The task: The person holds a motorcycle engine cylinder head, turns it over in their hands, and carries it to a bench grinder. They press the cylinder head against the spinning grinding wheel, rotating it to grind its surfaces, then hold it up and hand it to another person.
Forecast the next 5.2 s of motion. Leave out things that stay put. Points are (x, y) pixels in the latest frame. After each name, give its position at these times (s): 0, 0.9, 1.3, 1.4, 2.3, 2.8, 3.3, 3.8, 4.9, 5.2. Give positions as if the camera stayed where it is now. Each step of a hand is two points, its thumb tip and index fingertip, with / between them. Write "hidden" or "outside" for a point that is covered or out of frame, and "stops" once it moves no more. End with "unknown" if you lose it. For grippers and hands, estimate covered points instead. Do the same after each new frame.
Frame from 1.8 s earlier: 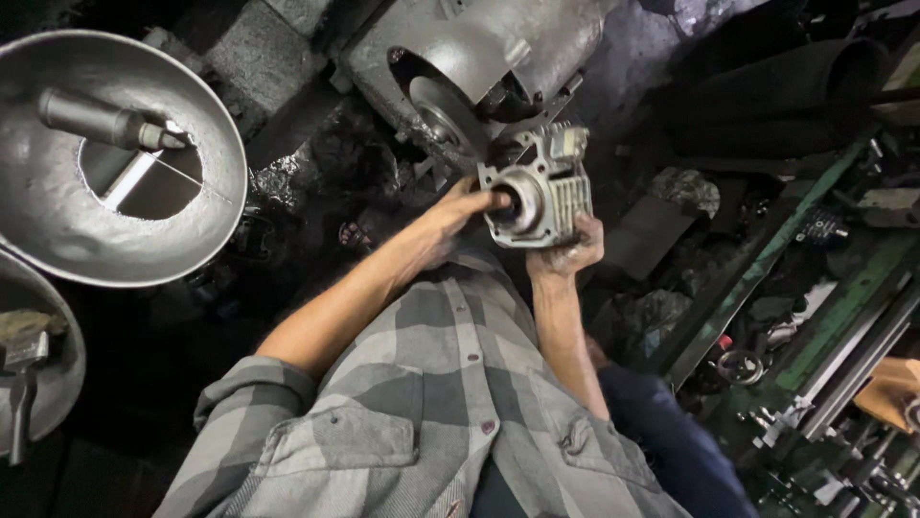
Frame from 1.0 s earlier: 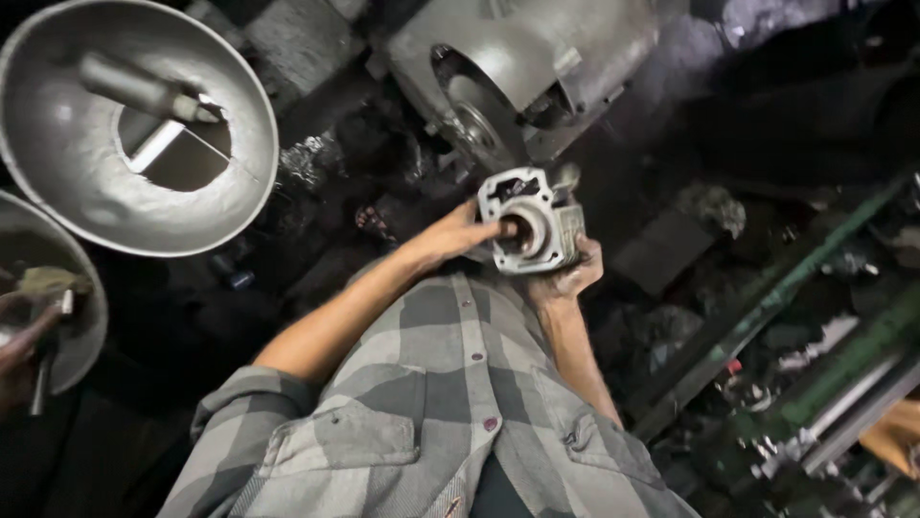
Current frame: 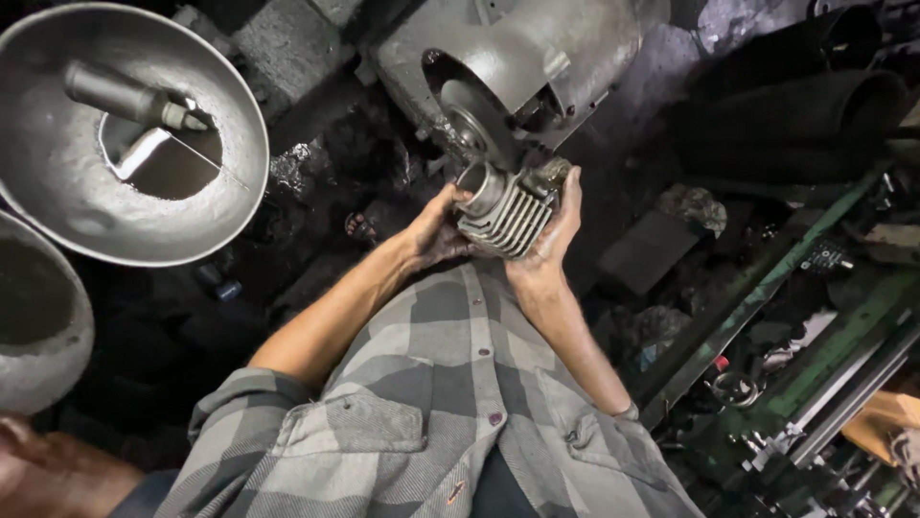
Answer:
finned metal engine cylinder head: (512, 204) (525, 204) (539, 238) (514, 245) (456, 211) (455, 211) (565, 216) (473, 229) (499, 215) (509, 230)
left hand: (470, 196)/(498, 200) (483, 203)/(500, 211) (483, 246)/(496, 211) (470, 243)/(496, 211) (453, 250)/(422, 183) (451, 256)/(419, 190) (519, 257)/(509, 185) (451, 261)/(437, 198) (473, 208)/(457, 168) (473, 281)/(491, 212)
right hand: (582, 170)/(544, 165) (595, 192)/(547, 173) (599, 232)/(549, 193) (524, 263)/(527, 210) (512, 196)/(472, 183) (514, 200)/(475, 186) (594, 250)/(589, 212) (522, 229)/(493, 203) (544, 210)/(516, 195) (591, 237)/(588, 196)

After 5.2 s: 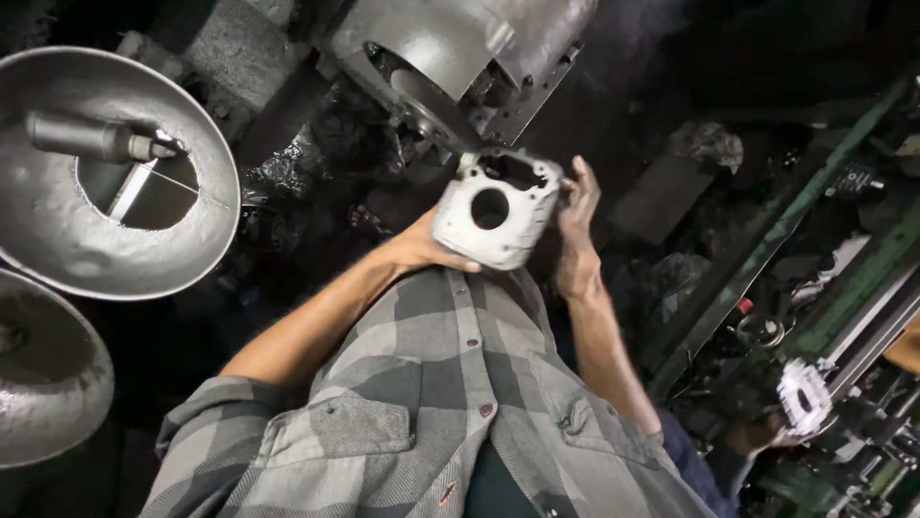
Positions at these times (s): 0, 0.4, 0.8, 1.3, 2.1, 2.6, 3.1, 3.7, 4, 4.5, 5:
finned metal engine cylinder head: (496, 209) (454, 214) (454, 187) (529, 197) (454, 193) (480, 190) (502, 192) (532, 179) (523, 177) (459, 207) (438, 180)
left hand: (466, 266)/(476, 191) (416, 244)/(425, 201) (404, 187)/(409, 157) (485, 232)/(479, 175) (418, 212)/(396, 162) (443, 172)/(428, 146) (468, 187)/(456, 153) (515, 181)/(528, 170) (510, 180)/(524, 170) (436, 217)/(432, 191) (408, 206)/(384, 152)
right hand: (576, 207)/(573, 162) (516, 187)/(474, 180) (516, 183)/(472, 159) (576, 228)/(562, 177) (501, 163)/(470, 170) (521, 165)/(483, 169) (547, 177)/(508, 170) (538, 198)/(557, 117) (528, 189)/(542, 117) (501, 190)/(481, 168) (497, 119)/(438, 142)

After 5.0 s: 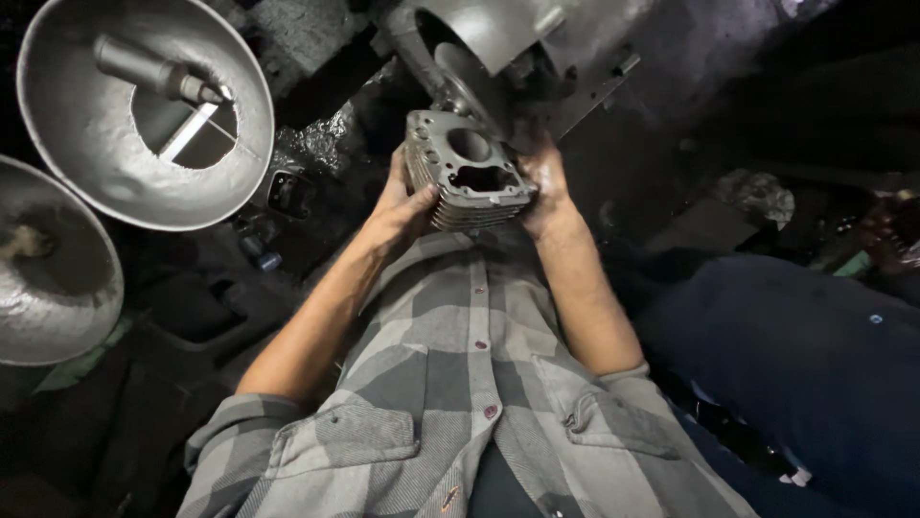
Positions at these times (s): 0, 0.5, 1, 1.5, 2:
finned metal engine cylinder head: (467, 170) (493, 161) (475, 175) (555, 213) (531, 284)
left hand: (431, 188)/(419, 134) (454, 143)/(453, 124) (450, 173)/(433, 136) (525, 216)/(528, 163) (494, 305)/(509, 256)
right hand: (537, 120)/(474, 133) (556, 126)/(496, 127) (544, 134)/(487, 138) (596, 222)/(568, 203) (556, 316)/(588, 272)

